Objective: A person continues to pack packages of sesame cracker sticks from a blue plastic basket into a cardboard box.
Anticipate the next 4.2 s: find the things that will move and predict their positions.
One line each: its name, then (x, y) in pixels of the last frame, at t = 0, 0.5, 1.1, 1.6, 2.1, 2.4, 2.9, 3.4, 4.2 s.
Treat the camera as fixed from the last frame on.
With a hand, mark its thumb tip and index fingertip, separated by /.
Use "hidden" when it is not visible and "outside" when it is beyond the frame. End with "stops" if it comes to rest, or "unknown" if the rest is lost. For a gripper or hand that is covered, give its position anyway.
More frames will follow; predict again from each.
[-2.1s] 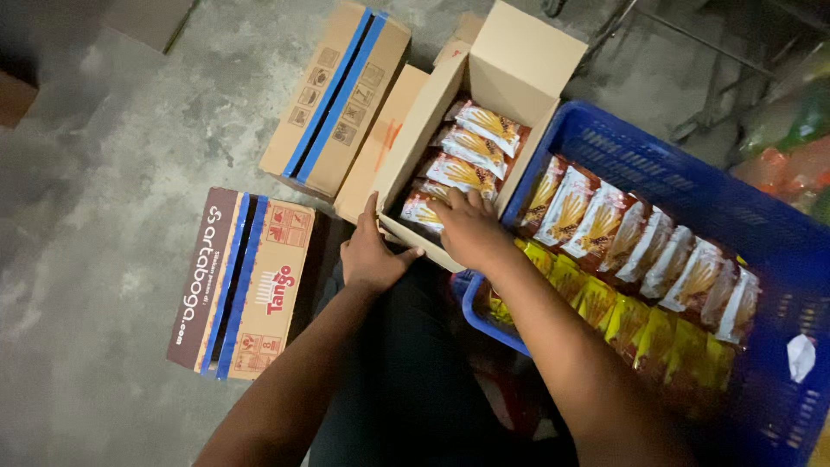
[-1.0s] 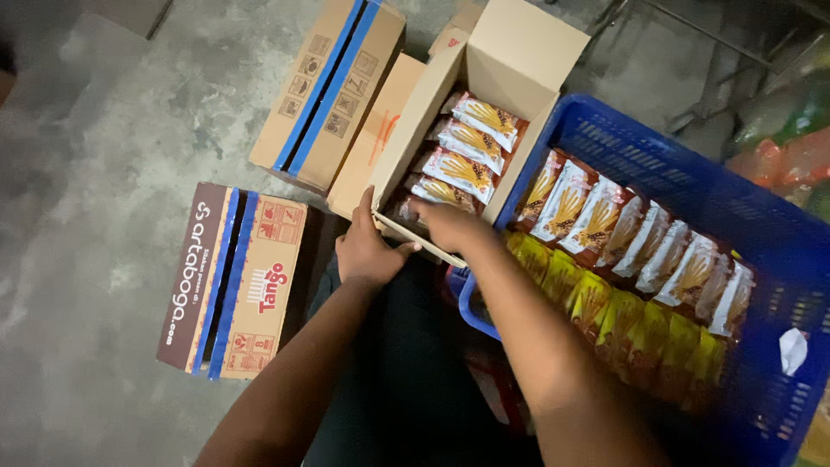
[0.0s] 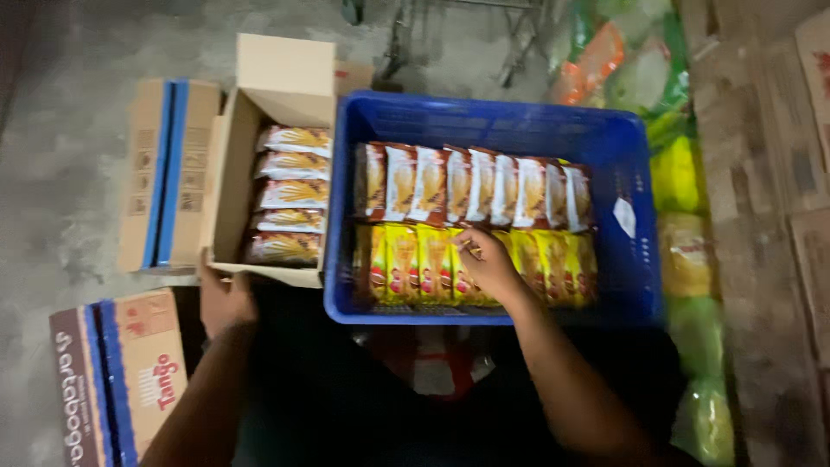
brown and white cracker stick pack: (429, 184) (429, 184) (452, 206) (460, 220) (310, 231) (268, 216) (274, 224) (285, 222) (284, 223)
left hand: (239, 269)/(205, 248) (242, 270)/(208, 244) (243, 272)/(208, 245) (238, 271)/(217, 264) (242, 274)/(204, 254) (243, 272)/(207, 251) (247, 271)/(210, 251) (247, 271)/(210, 249) (249, 288)/(205, 268)
right hand: (463, 247)/(455, 238) (446, 245)/(440, 220) (458, 243)/(468, 211) (473, 245)/(476, 222) (349, 255)/(305, 229) (286, 232)/(259, 215) (258, 242)/(246, 212) (244, 256)/(248, 226) (452, 278)/(435, 273)

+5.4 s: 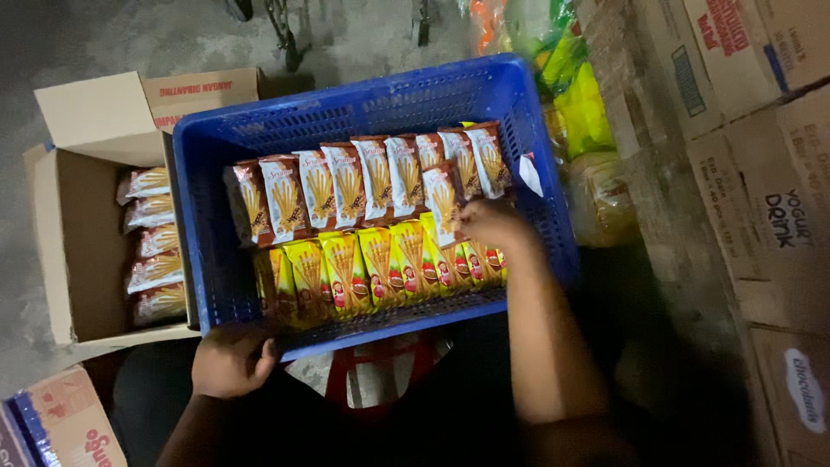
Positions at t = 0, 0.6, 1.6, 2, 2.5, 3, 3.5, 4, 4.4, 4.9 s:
brown and white cracker stick pack: (444, 205) (451, 210) (377, 219) (208, 275) (158, 234) (155, 243) (166, 241) (158, 242) stops
left hand: (271, 342)/(268, 336) (273, 342)/(270, 340) (97, 374)/(38, 372) (118, 357)/(68, 340) (114, 347)/(83, 325) (104, 350)/(78, 323) (110, 348)/(80, 325) (117, 345)/(86, 325) (116, 347)/(70, 341) (266, 344)/(266, 343)
right hand: (459, 228)/(459, 233) (473, 215)/(473, 196) (374, 254)/(364, 206) (200, 308)/(147, 275) (153, 252)/(117, 235) (97, 302)/(101, 261) (99, 306)/(111, 265) (101, 306)/(79, 307) (317, 298)/(301, 304) (423, 243)/(414, 231)

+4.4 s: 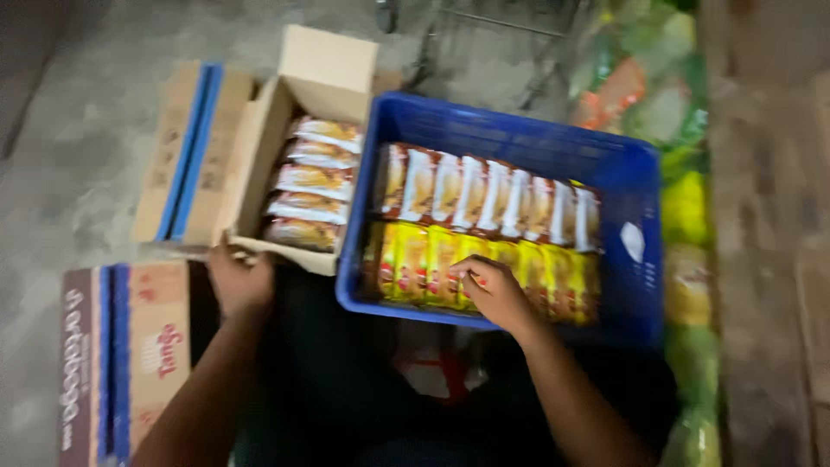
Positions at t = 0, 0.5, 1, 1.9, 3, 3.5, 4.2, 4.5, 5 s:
brown and white cracker stick pack: (515, 204) (515, 204) (515, 204) (537, 238) (459, 251) (319, 172) (315, 151) stops
left hand: (261, 252)/(226, 232) (406, 295)/(400, 295) (396, 299)/(396, 293) (413, 302)/(395, 304) (246, 249)/(200, 234) (264, 242)/(232, 213) (265, 240)/(239, 214) stops
right hand: (464, 272)/(448, 272) (550, 262)/(544, 249) (521, 258)/(518, 225) (536, 261)/(546, 238) (475, 270)/(463, 242) (343, 192)/(317, 165) (281, 180)/(283, 144) (275, 179)/(284, 146) (274, 176)/(285, 147)

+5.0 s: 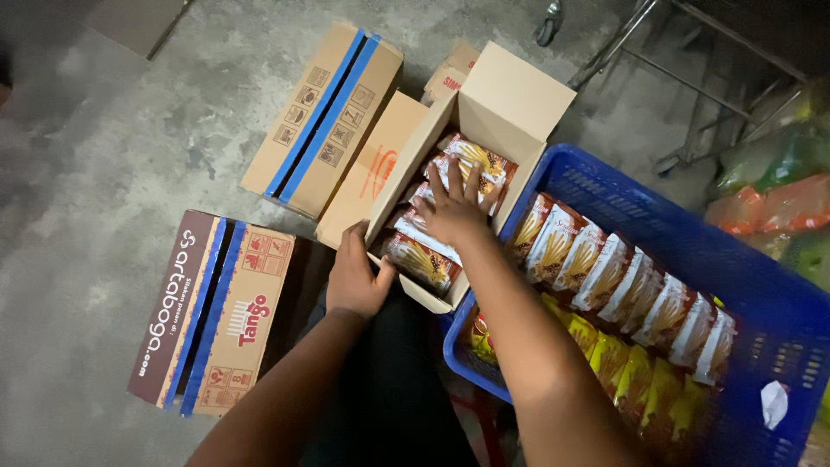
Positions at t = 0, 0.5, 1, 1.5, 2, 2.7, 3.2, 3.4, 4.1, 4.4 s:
brown and white cracker stick pack: (628, 288) (628, 288) (628, 288) (628, 288) (628, 288) (639, 306) (623, 331) (630, 333) (559, 341) (510, 249)
left hand: (388, 260)/(370, 225) (385, 258)/(367, 224) (387, 254)/(369, 221) (467, 343)/(454, 343) (492, 333)/(480, 330) (487, 335)/(477, 336) (498, 343)/(485, 337) (504, 342)/(494, 335) (395, 272)/(356, 225) (391, 256)/(367, 220)
right hand: (417, 196)/(434, 165) (411, 207)/(426, 172) (512, 311)/(498, 304) (648, 398)/(636, 388) (665, 368)/(653, 351) (634, 357)/(627, 342) (620, 369)/(644, 335) (632, 366)/(652, 335) (565, 383)/(566, 336) (523, 281)/(519, 248)

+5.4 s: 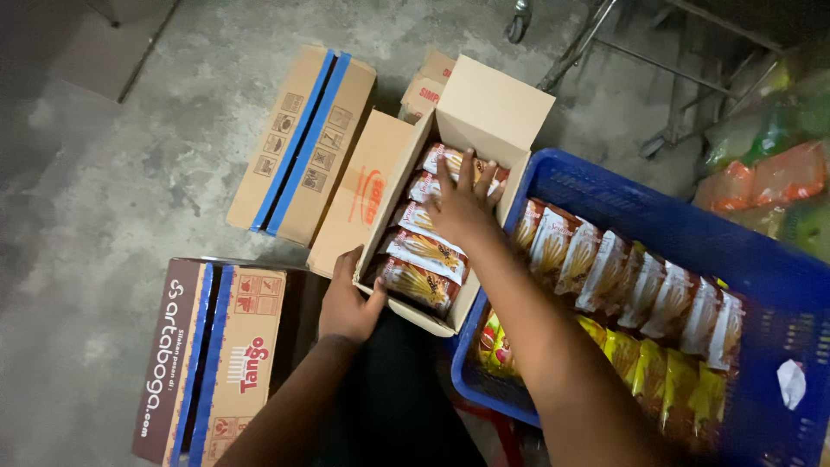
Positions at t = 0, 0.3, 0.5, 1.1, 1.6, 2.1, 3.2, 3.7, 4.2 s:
brown and white cracker stick pack: (604, 272) (604, 272) (604, 272) (604, 272) (604, 272) (604, 272) (622, 334) (621, 330) (553, 371)
left hand: (382, 279)/(364, 246) (381, 280)/(363, 247) (379, 278)/(363, 246) (381, 280)/(363, 246) (369, 270)/(349, 247) (473, 370)/(473, 362) (506, 396)/(477, 380) (524, 396)/(498, 384) (368, 326)/(336, 296)
right hand: (429, 200)/(444, 164) (414, 202)/(433, 160) (418, 203)/(432, 161) (429, 186)/(438, 155) (537, 344)/(525, 341) (670, 394)/(659, 376) (644, 351)/(654, 365) (624, 362)/(628, 319) (561, 406)/(552, 344)

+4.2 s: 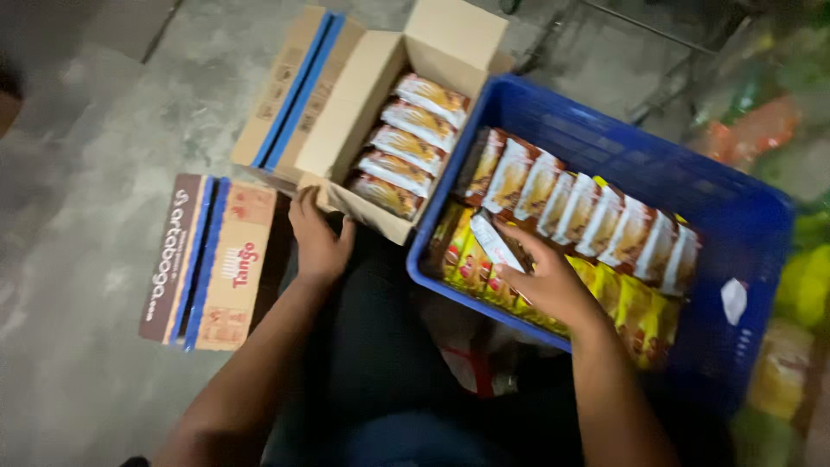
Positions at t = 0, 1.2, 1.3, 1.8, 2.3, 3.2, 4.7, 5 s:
brown and white cracker stick pack: (497, 245) (369, 183) (367, 186) (373, 188) (387, 190) stops
brown and white cracker stick pack: (681, 262) (681, 262) (681, 262) (681, 262) (681, 262) (681, 262) (647, 278) (647, 264)
left hand: (345, 218)/(317, 185) (349, 207)/(324, 167) (350, 208)/(324, 167) (352, 208)/(325, 167) (352, 211)/(326, 170) (481, 276)/(466, 269) (461, 272)/(457, 262) (458, 272)/(457, 260)
right hand: (500, 269)/(498, 223) (383, 196)/(355, 183) (380, 195)/(351, 182) (410, 202)/(360, 191) (466, 217)/(443, 213) (659, 292)/(659, 281) (630, 282)/(684, 273) (638, 283)/(677, 257)

